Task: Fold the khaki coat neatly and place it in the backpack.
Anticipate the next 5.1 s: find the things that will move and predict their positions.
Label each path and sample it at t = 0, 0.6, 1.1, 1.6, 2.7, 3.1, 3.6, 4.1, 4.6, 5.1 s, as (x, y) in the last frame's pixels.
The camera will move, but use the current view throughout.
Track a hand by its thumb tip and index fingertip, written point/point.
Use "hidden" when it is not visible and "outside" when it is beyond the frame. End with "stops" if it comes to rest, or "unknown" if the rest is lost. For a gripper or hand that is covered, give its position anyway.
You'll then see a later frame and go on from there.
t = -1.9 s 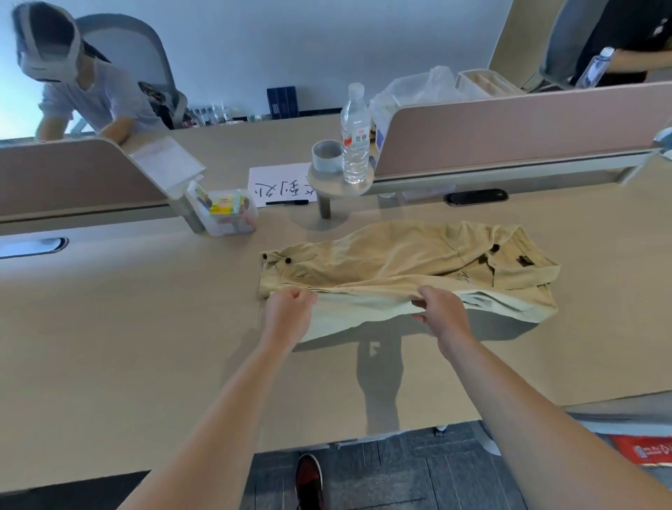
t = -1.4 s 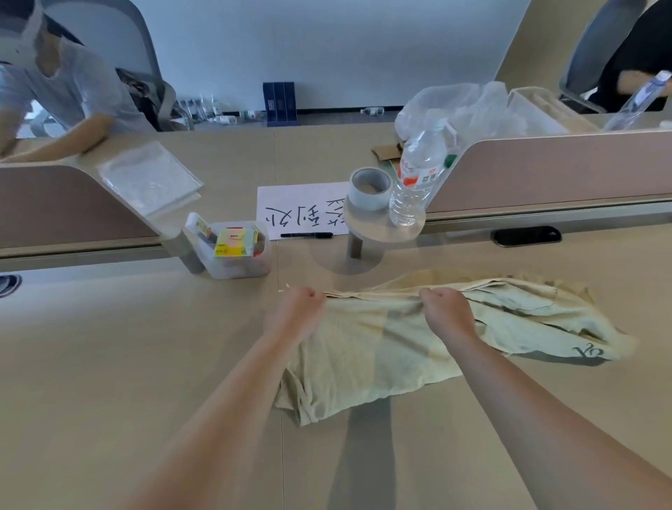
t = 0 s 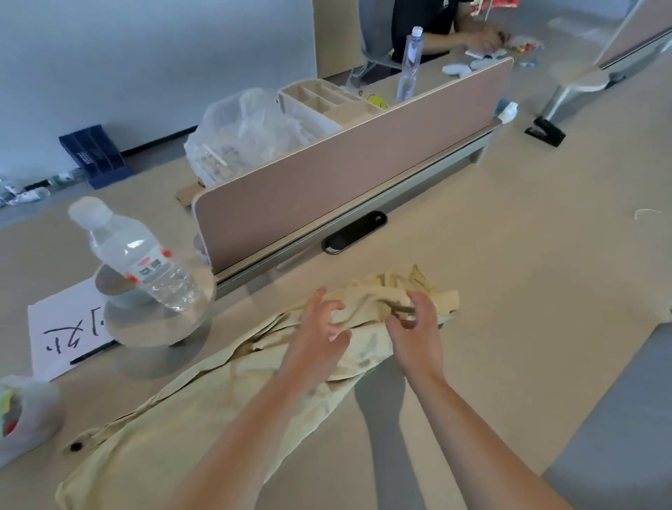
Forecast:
khaki coat: (262, 384) (311, 366) (315, 352) (331, 348) (275, 396) (262, 416) outside outside outside outside
left hand: (349, 329)/(352, 308) (352, 282)/(357, 286) (359, 289)/(366, 280) (358, 287)/(363, 271) (255, 397)/(265, 388) (190, 465)/(215, 437) outside outside outside outside
right hand: (391, 315)/(407, 290) (406, 267)/(394, 264) (384, 276)/(371, 265) (405, 269)/(399, 260) (291, 421)/(296, 402) (207, 498)/(222, 477) outside outside outside outside

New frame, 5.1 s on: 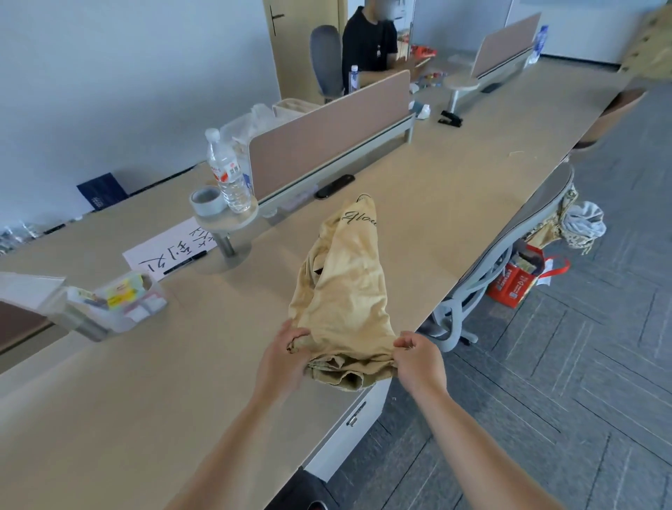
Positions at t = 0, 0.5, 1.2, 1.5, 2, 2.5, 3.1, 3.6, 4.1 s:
khaki coat: (344, 300) (341, 266) (339, 257) (337, 257) (340, 261) (341, 263) (339, 269) (348, 279) (361, 317)
left hand: (309, 350)/(315, 331) (312, 262)/(310, 258) (331, 253)/(341, 252) (333, 253)/(347, 254) (333, 262)/(344, 259) (337, 283)/(350, 289) (316, 313)/(311, 312) (315, 325)/(318, 317) (313, 332)/(317, 335)
right hand: (402, 351)/(396, 341) (374, 260)/(372, 263) (366, 260)/(362, 264) (359, 254)/(359, 248) (366, 258)/(364, 255) (359, 267)/(344, 285) (358, 313)/(373, 299) (380, 331)/(381, 317) (414, 326)/(413, 319)

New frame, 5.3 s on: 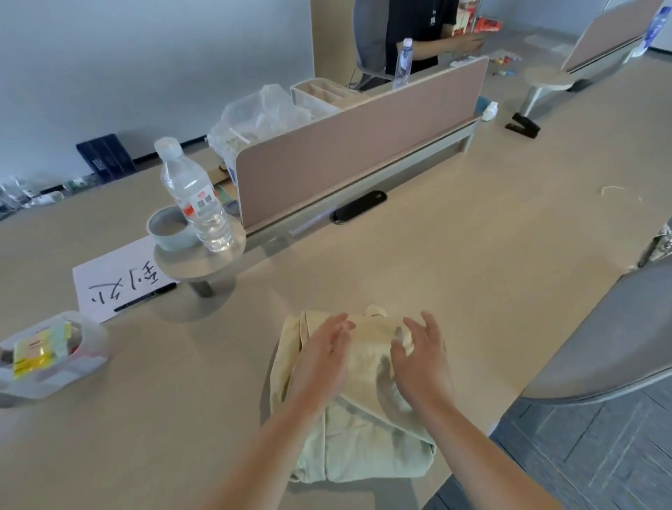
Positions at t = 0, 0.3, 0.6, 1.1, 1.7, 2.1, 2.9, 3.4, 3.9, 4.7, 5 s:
khaki coat: (359, 397) (359, 397) (359, 397) (359, 397) (346, 413) (349, 414) (382, 389) outside hidden hidden outside
left hand: (345, 328)/(358, 323) (334, 355)/(345, 337) (336, 369)/(342, 343) (327, 378)/(362, 382) (341, 399)/(303, 363) (344, 398)/(307, 356) (360, 362)/(324, 309) (595, 311)/(579, 225) outside outside outside
right hand: (398, 335)/(404, 315) (372, 359)/(372, 339) (370, 371)/(374, 343) (401, 365)/(369, 371) (351, 391)/(390, 366) (354, 390)/(386, 362) (397, 368)/(424, 324) outside outside outside outside

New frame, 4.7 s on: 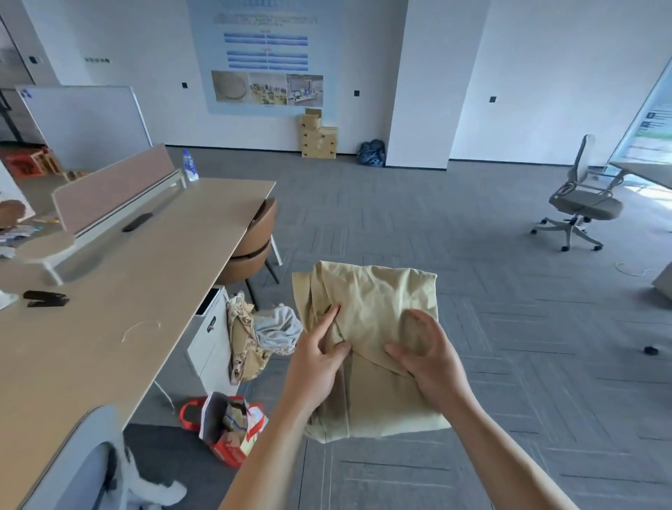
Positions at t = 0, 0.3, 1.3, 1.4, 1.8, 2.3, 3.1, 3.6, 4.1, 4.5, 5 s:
khaki coat: (370, 350) (399, 264) (331, 197) (320, 192) (299, 195) (303, 229) (286, 298) (278, 312) (279, 308) (280, 308) (277, 316)
left hand: (348, 340)/(339, 301) (383, 256)/(377, 230) (321, 200)/(307, 188) (312, 197)/(298, 185) (292, 199)/(277, 193) (301, 233)/(287, 231) (285, 302)/(273, 303) (275, 318)/(263, 322) (278, 310)/(266, 315) (275, 306)/(259, 307) (271, 311)/(252, 320)
right hand: (385, 343)/(407, 308) (409, 261)/(427, 242) (333, 191)/(331, 180) (323, 186)/(321, 177) (298, 189)/(292, 183) (299, 224)/(290, 222) (280, 292)/(272, 290) (272, 308)/(261, 305) (269, 303)/(259, 300) (268, 304)/(257, 297) (263, 310)/(251, 312)

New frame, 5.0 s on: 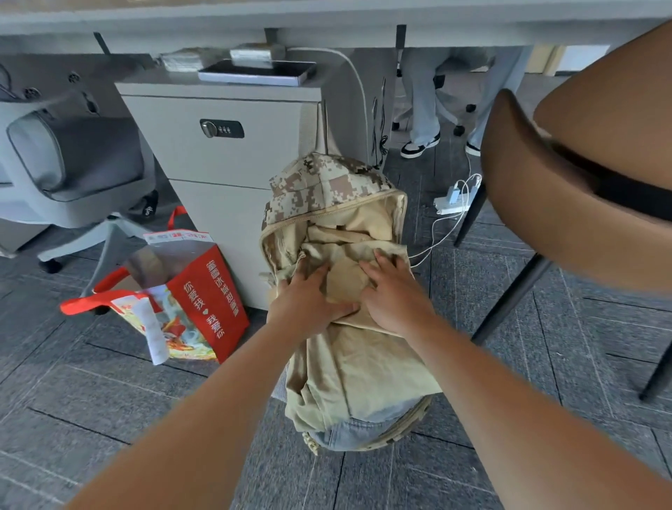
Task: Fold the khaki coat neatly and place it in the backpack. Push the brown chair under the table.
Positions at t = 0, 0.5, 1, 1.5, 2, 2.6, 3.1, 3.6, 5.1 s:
left hand: (359, 305)/(326, 260) (347, 315)/(328, 275) (338, 303)/(322, 277) unknown
right hand: (367, 284)/(361, 256) (373, 290)/(371, 272) (367, 294)/(376, 264) unknown

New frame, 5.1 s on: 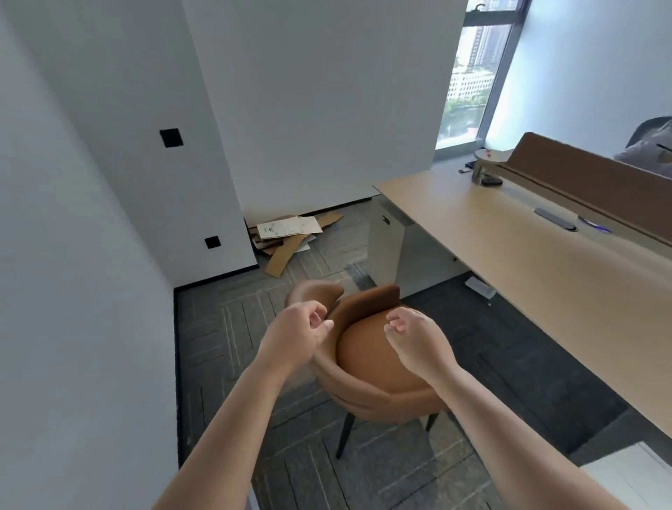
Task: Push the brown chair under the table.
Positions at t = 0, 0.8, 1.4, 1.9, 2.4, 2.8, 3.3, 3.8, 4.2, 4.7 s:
brown leather chair: (370, 355) (370, 355) (370, 355) (370, 355) (371, 357) (381, 353) (422, 342) (459, 332) (477, 329) (480, 334)
left hand: (332, 319)/(329, 309) (363, 240)/(362, 239) (343, 256)/(347, 258) (310, 296)/(320, 295) (284, 307)/(308, 301) (302, 304)/(322, 299) (360, 287)/(373, 283) (412, 282)/(422, 277) (447, 279)/(454, 272) (467, 277)/(473, 265)
right hand: (389, 321)/(386, 313) (399, 256)/(401, 255) (353, 283)/(359, 285) (304, 318)/(316, 331) (289, 321)/(319, 336) (305, 318)/(332, 327) (363, 302)/(387, 309) (417, 296)/(439, 299) (456, 294)/(484, 295) (478, 288)/(513, 289)

